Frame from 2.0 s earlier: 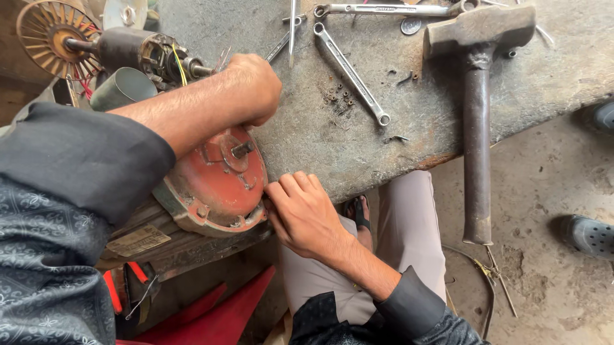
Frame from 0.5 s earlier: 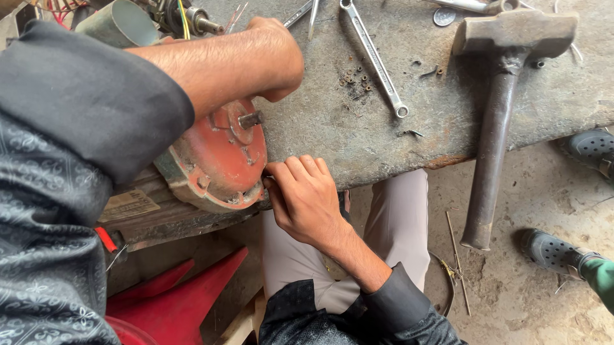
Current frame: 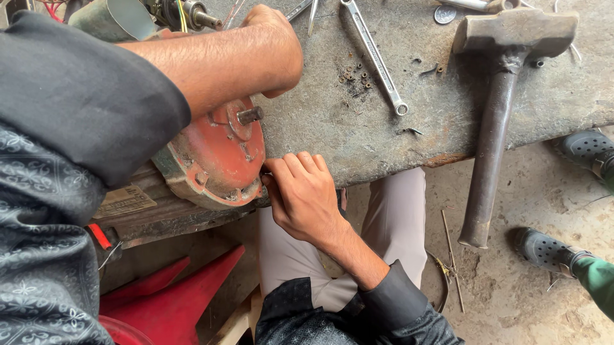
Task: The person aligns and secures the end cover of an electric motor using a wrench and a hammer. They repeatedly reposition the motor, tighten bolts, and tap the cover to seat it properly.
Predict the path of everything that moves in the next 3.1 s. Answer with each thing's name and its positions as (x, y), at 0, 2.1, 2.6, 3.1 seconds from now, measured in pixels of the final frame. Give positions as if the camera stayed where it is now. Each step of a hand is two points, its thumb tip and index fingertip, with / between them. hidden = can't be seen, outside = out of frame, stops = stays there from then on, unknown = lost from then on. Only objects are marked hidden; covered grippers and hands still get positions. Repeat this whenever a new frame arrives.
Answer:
rusty electric motor with pump housing: (132, 171) hidden hidden (54, 172)
silver offset ring wrench: (374, 56) (431, 157) (303, 229) hidden
right hand: (268, 180)/(268, 168) (437, 108)/(420, 97) (274, 180)/(270, 167) (269, 187)/(259, 176)

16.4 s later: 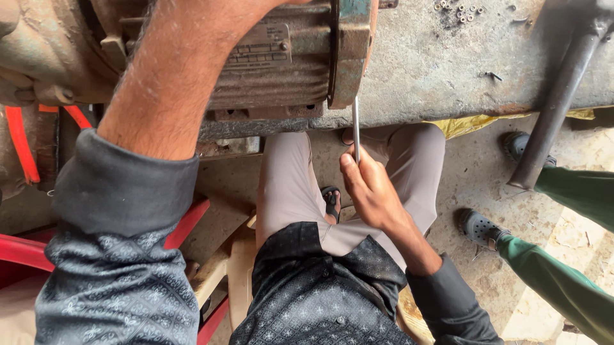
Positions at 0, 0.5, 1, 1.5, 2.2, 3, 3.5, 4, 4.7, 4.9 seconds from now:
rusty electric motor with pump housing: hidden hidden (171, 6) (169, 2) outside outside outside outside stops
silver offset ring wrench: (357, 153) (358, 154) (362, 158) (498, 59) outside outside outside outside outside outside
right hand: (343, 157)/(344, 166) (369, 144)/(367, 174) (372, 161)/(351, 167) (476, 98)/(486, 62) outside outside outside unknown

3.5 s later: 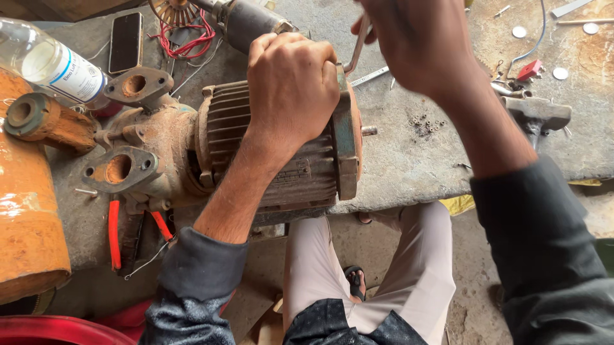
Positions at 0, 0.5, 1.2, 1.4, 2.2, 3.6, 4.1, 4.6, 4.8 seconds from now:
silver offset ring wrench: (365, 24) (366, 39) (369, 61) (375, 71) (373, 51) (363, 32) (366, 20) (370, 8) (371, 3)
left hand: (324, 58)/(328, 67) outside outside (254, 3)/outside (337, 67)/(332, 67) (343, 67)/(333, 66) (333, 59)/(325, 73) (331, 54)/(324, 64) (331, 56)/(321, 73)

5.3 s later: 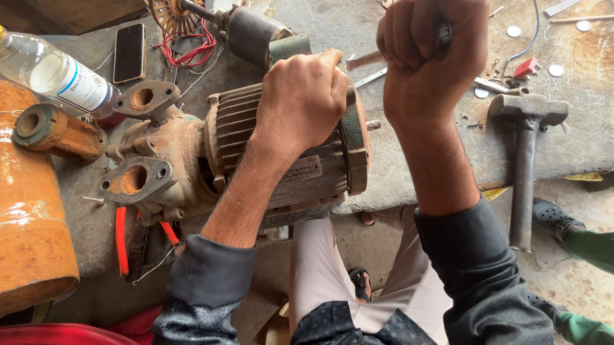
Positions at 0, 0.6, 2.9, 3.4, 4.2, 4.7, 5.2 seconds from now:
silver offset ring wrench: (393, 52) (388, 80) (505, 119) (395, 201) (385, 193) (392, 200) (401, 219)
left hand: (339, 66)/(337, 59) (336, 69)/(333, 67) (343, 62)/(335, 80) unknown
right hand: outside/(431, 52) (460, 42)/(431, 102) (490, 171)/(494, 137) (395, 219)/(400, 197) (379, 212)/(389, 186) (391, 232)/(396, 194) (456, 277)/(416, 227)

